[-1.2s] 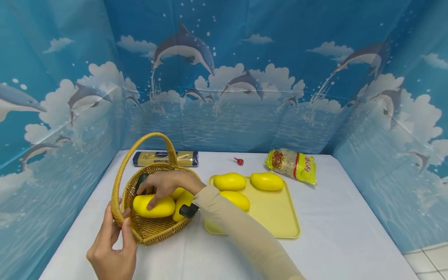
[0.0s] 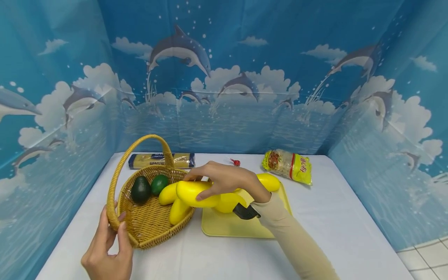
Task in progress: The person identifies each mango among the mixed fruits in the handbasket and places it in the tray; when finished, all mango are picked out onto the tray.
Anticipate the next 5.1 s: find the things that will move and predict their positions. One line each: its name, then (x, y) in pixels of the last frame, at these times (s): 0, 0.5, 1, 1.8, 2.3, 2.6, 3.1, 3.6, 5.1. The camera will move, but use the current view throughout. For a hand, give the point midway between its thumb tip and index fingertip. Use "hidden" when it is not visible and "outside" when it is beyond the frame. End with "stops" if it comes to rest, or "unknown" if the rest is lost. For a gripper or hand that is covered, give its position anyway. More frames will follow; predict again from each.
yellow mango: (197, 194) (223, 189) (248, 192) (266, 200) stops
right hand: (196, 190) (224, 188) (250, 189) (268, 198) (268, 200) (268, 199) (270, 197) (269, 195) (202, 200)

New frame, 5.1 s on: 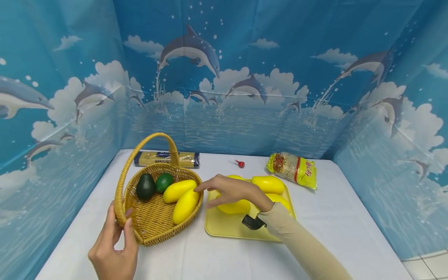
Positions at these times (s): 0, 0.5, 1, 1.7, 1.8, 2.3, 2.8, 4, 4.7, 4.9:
yellow mango: (186, 206) (186, 206) (186, 206) (172, 210) (172, 211) (170, 212) (169, 213) (179, 200) (204, 213) (211, 215)
right hand: (206, 200) (192, 207) (172, 198) (161, 203) (163, 207) (163, 212) (163, 210) (174, 195) (199, 208) (206, 211)

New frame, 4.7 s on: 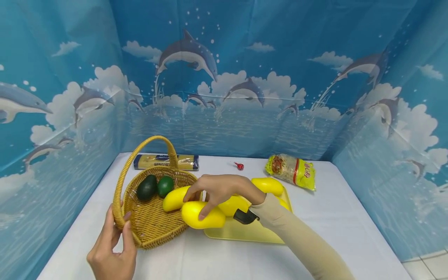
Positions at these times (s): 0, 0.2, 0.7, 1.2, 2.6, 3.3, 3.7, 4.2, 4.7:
yellow mango: (203, 215) (210, 217) (224, 222) (229, 226) stops
right hand: (198, 211) (205, 213) (221, 218) (226, 223) (225, 223) (222, 207) (216, 199) (194, 192) (172, 190)

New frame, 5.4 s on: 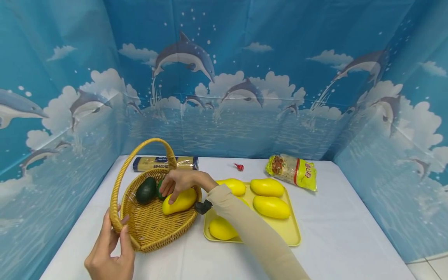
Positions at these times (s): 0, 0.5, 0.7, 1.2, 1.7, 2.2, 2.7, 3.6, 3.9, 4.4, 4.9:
yellow mango with greenish tip: (179, 201) (180, 203) (180, 203) (178, 198) (187, 193) (207, 208) (247, 209) (268, 226) stops
right hand: (171, 197) (175, 203) (175, 203) (173, 198) (182, 194) (204, 209) (244, 208) (268, 222) (268, 224) stops

